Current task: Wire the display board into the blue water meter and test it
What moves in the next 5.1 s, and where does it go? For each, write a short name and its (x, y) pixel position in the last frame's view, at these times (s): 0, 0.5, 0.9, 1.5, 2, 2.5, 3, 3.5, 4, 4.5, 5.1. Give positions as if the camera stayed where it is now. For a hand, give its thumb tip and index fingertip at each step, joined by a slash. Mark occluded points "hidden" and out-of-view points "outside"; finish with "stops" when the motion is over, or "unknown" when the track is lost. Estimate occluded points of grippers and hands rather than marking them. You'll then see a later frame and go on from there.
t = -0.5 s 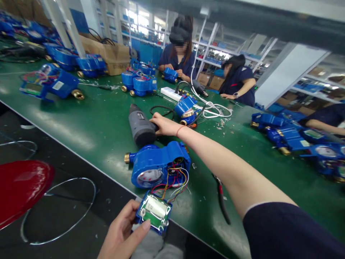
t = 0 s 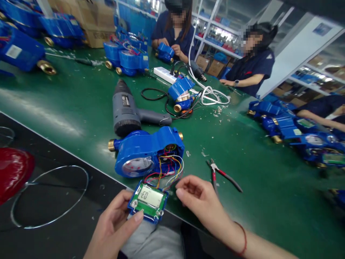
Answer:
green LCD display board in blue frame: (148, 201) (151, 202) (149, 202) (165, 211) hidden hidden hidden hidden hidden hidden (167, 209)
left hand: (147, 208)/(141, 203) (146, 207)/(139, 200) (145, 208)/(136, 197) (164, 188)/(165, 190) (164, 187)/(165, 192) (166, 189)/(168, 196) (160, 191)/(162, 194) (163, 189)/(165, 197) (164, 190)/(166, 196) (162, 191)/(167, 196) (168, 188)/(175, 193)
right hand: (177, 185)/(180, 188) (173, 192)/(177, 197) (169, 190)/(170, 191) (174, 190)/(177, 197) (190, 182)/(188, 186) (175, 181)/(176, 187) (186, 183)/(184, 184) (196, 163)/(195, 175) (181, 180)/(178, 189) (169, 192)/(166, 191) (185, 171)/(183, 176)

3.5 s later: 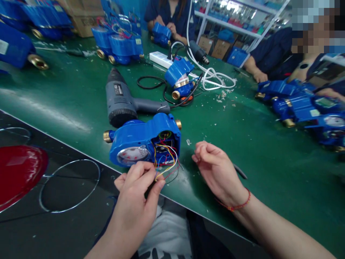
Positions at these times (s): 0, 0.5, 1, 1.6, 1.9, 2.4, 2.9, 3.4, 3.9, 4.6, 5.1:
bundle of coloured wires: (168, 164) (169, 163) (164, 156) (171, 163) (168, 160) (169, 165) (169, 163) (165, 162) (169, 163) (170, 164) (165, 157)
left hand: (161, 177)/(164, 185) (162, 178)/(165, 184) (160, 180)/(165, 184) (166, 177)/(173, 181) (163, 178)/(170, 182) (162, 179)/(167, 184) (160, 177)/(165, 179) (159, 180)/(164, 180) (160, 179)/(164, 180) (160, 180)/(164, 183) (158, 179)/(162, 183)
right hand: (195, 151)/(194, 163) (179, 168)/(176, 177) (165, 180)/(162, 179) (183, 159)/(181, 164) (177, 172)/(175, 174) (194, 148)/(193, 153) (180, 178)/(170, 180) (167, 179)/(164, 184) (207, 151)/(204, 165) (189, 156)/(185, 161) (167, 175)/(166, 179)

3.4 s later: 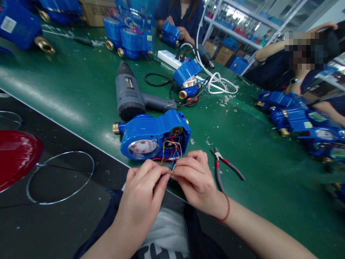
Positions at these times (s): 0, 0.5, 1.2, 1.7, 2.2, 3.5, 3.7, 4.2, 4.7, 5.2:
bundle of coloured wires: (172, 157) (176, 159) (177, 159) (173, 153) (176, 160) (178, 160) (180, 158) (178, 158) (179, 160) (177, 157)
left hand: (165, 174)/(170, 175) (166, 173)/(170, 174) (167, 173)/(170, 177) (165, 172)/(168, 177) (166, 173)/(169, 179) (167, 173)/(170, 178) (167, 171)/(170, 176) (169, 174)/(175, 169) (171, 173)/(173, 180) (169, 170)/(170, 173)
right hand: (174, 173)/(171, 177) (214, 149)/(211, 162) (197, 152)/(194, 157) (175, 170)/(173, 173) (189, 149)/(187, 160) (174, 174)/(176, 176) (183, 162)/(183, 168) (174, 172)/(175, 175) (177, 170)/(178, 175) (194, 160)/(193, 169)

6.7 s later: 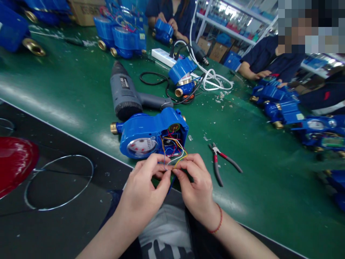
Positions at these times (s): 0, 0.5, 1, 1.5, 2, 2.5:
green LCD display board in blue frame: (170, 181) (166, 180) (168, 181) (170, 183) (168, 188) (165, 193)
left hand: (167, 169)/(168, 164) (168, 169)/(166, 166) (170, 170)/(172, 169) (172, 170)/(171, 172) (174, 170)/(170, 165) (177, 171)/(164, 163)
right hand: (177, 168)/(172, 172) (201, 152)/(198, 162) (176, 166)/(175, 169) (176, 170)/(175, 171) (176, 169)/(179, 174) (175, 179)/(176, 178)

